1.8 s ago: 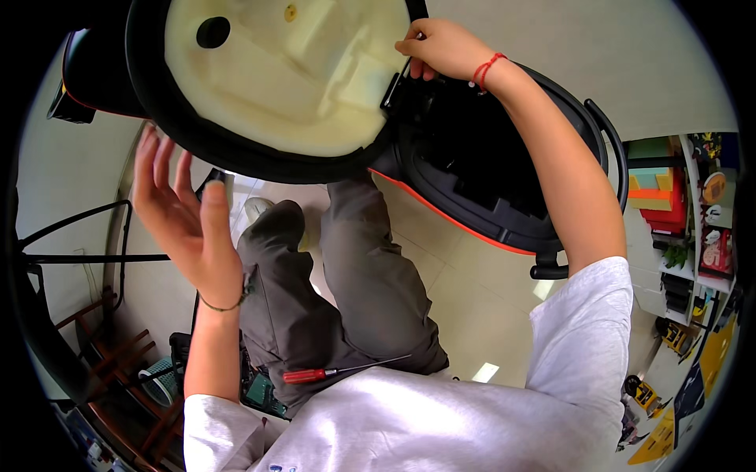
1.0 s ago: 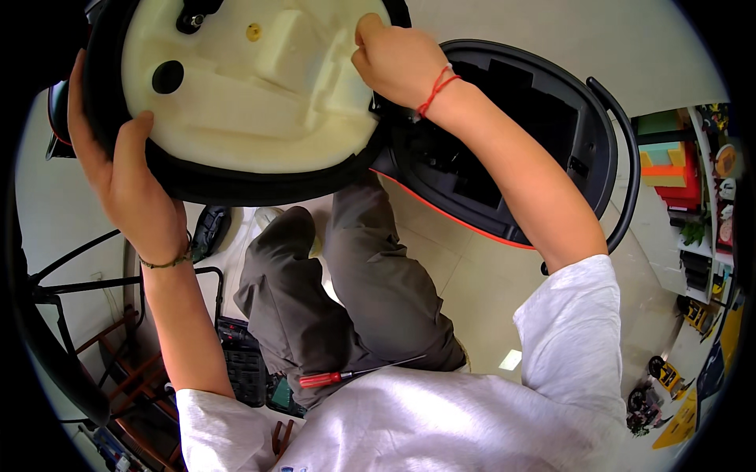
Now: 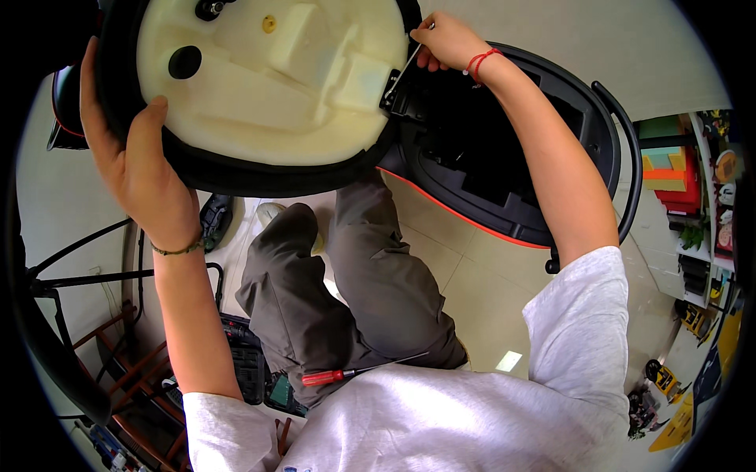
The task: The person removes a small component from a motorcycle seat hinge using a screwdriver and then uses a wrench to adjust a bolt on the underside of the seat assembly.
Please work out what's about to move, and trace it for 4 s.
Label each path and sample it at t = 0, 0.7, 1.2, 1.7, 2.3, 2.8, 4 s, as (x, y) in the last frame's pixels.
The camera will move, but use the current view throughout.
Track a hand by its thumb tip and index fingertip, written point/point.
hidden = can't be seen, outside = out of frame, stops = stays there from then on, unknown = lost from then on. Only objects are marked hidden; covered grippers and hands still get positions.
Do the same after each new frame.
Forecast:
small silver wrench: (406, 65) (402, 74) (399, 72) (390, 72) (401, 71) stops
left hand: (149, 91)/(175, 73) (152, 96)/(151, 57) (152, 95)/(121, 47) (149, 98)/(116, 48) (153, 103)/(129, 55) (152, 102)/(138, 50) (155, 101)/(135, 50)
right hand: (410, 34)/(417, 40) (406, 45)/(410, 59) (408, 39)/(418, 57) (401, 38)/(403, 41) (414, 37)/(422, 52) (418, 41)/(424, 52) (410, 37)/(421, 45)

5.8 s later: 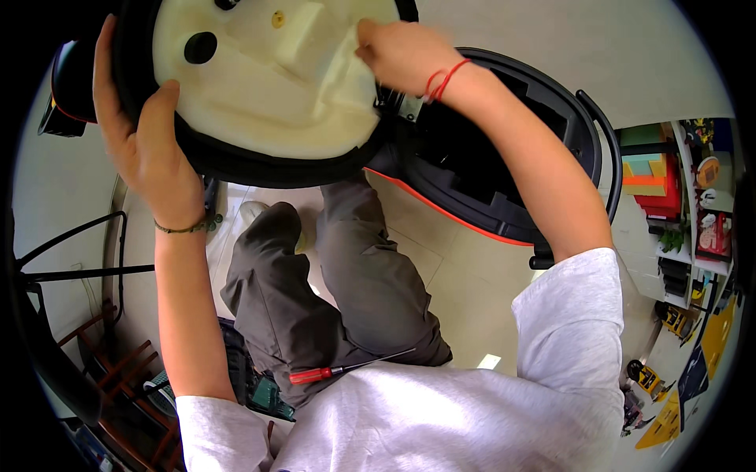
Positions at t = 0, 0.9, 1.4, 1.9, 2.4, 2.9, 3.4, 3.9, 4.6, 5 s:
left hand: (169, 79)/(169, 30) (171, 77)/(130, 17) (171, 76)/(133, 14) (169, 80)/(126, 20) (172, 76)/(136, 20) (171, 81)/(134, 22) (172, 76)/(132, 22) (172, 75)/(138, 20) (172, 77)/(132, 19) (173, 75)/(132, 17)
right hand: (359, 54)/(372, 47) (406, 39)/(411, 48) (411, 21)/(417, 24) (400, 42)/(408, 50) (404, 38)/(409, 47) (365, 56)/(379, 48) (405, 37)/(410, 46) (397, 36)/(403, 42) (407, 37)/(413, 47) (407, 42)/(412, 54)

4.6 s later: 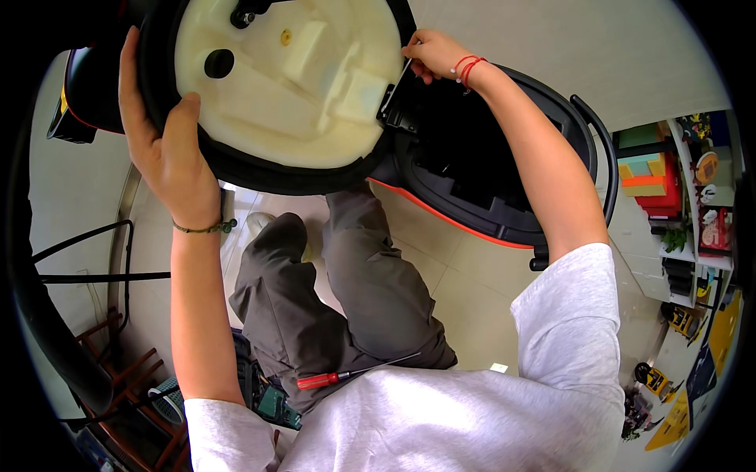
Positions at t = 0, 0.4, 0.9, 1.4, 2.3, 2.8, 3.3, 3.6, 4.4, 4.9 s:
small silver wrench: (400, 79) (398, 86) (406, 73) (398, 85) (400, 81) (381, 98) (404, 79) (401, 85) (405, 78) (393, 89)
right hand: (404, 51)/(409, 61) (404, 56)/(409, 68) (414, 42)/(420, 51) (407, 55)/(412, 65) (407, 52)/(410, 59) (373, 63)/(383, 57) (409, 48)/(417, 57) (408, 59)/(413, 71) (412, 49)/(417, 56) (395, 53)/(402, 59)

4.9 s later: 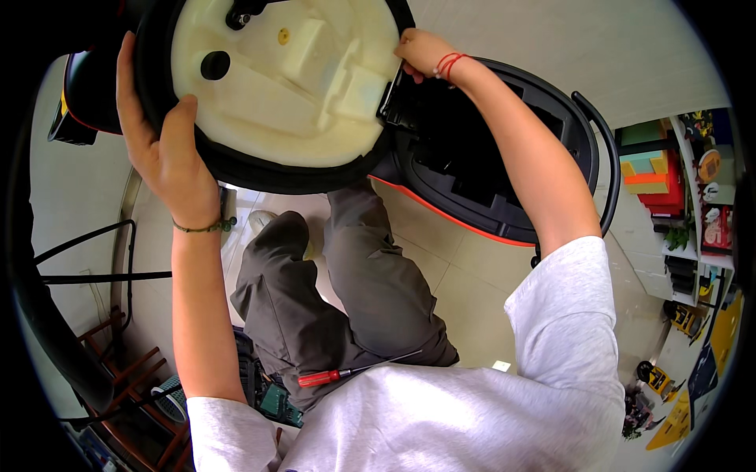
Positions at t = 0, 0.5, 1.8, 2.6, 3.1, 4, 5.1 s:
small silver wrench: (392, 86) (419, 60) (411, 100) stops
left hand: (185, 93)/(147, 41) (184, 94)/(141, 42) (193, 105)/(139, 34) (207, 103)/(143, 7) (195, 112)/(140, 37) (219, 126)/(145, 81) (362, 229)/(374, 214)
right hand: (394, 50)/(401, 56) (431, 26)/(436, 39) (389, 109)/(399, 118) (388, 107)/(396, 119) (388, 106)/(399, 119) (387, 106)/(398, 118) (386, 114)/(397, 118)

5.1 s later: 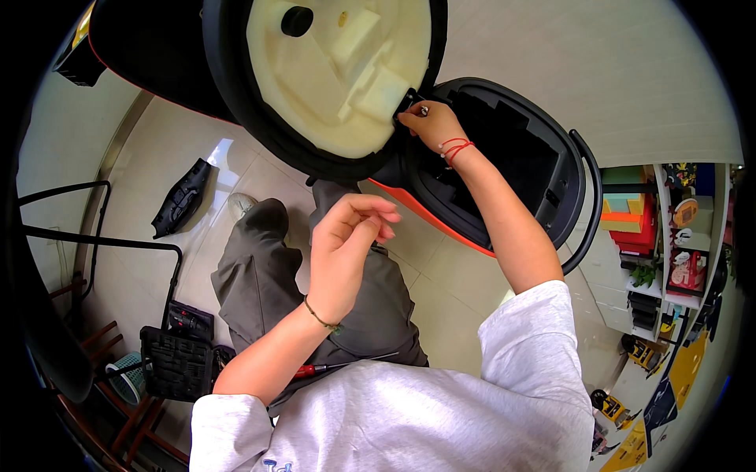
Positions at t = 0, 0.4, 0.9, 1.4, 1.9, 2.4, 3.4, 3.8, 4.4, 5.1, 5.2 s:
black scooter seat with cream underside: (335, 59) (335, 59) (335, 59) (335, 59) (335, 59) (335, 59) (335, 59) (335, 59) (351, 40) stops
small silver wrench: (423, 112) (425, 111) (424, 112) (436, 114) (457, 178) (464, 117) (414, 98) (381, 82) (400, 113) (399, 141) (402, 141)
left hand: (375, 221)/(389, 208) (375, 227)/(388, 216) (383, 236)/(396, 229) (404, 215)/(421, 208) (382, 211)/(398, 217) (350, 257)/(360, 254) (367, 270)/(366, 267) (283, 203)/(294, 212) (221, 79)/(176, 36) (218, 85)/(176, 41) (221, 79)/(177, 34)
right hand: (399, 118)/(406, 124) (401, 116)/(404, 124) (401, 117)/(409, 129) (408, 121)/(412, 122) (439, 138)/(426, 160) (487, 85)/(465, 102) (399, 76)/(414, 87) (367, 87)/(383, 88) (356, 143)/(357, 140) (375, 172)/(376, 154) (373, 177)/(378, 156)

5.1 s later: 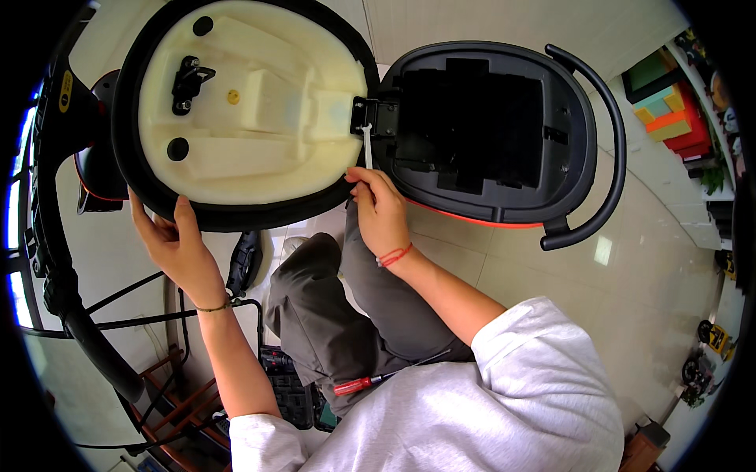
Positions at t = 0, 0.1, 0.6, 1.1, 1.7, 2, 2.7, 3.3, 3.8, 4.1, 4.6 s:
small silver wrench: (367, 150) (366, 150) (353, 128) (334, 124) (331, 101) (329, 105) (358, 134) (351, 132) (339, 114) (338, 106) (357, 135)
right hand: (359, 188)/(350, 172) (356, 194)/(350, 175) (359, 146)/(354, 134) (303, 144)/(315, 133) (295, 109)/(307, 103) (291, 117)/(305, 113) (352, 172)/(350, 159) (331, 148)/(327, 132) (321, 124)/(321, 105) (321, 108)/(326, 90) (359, 173)/(354, 162)

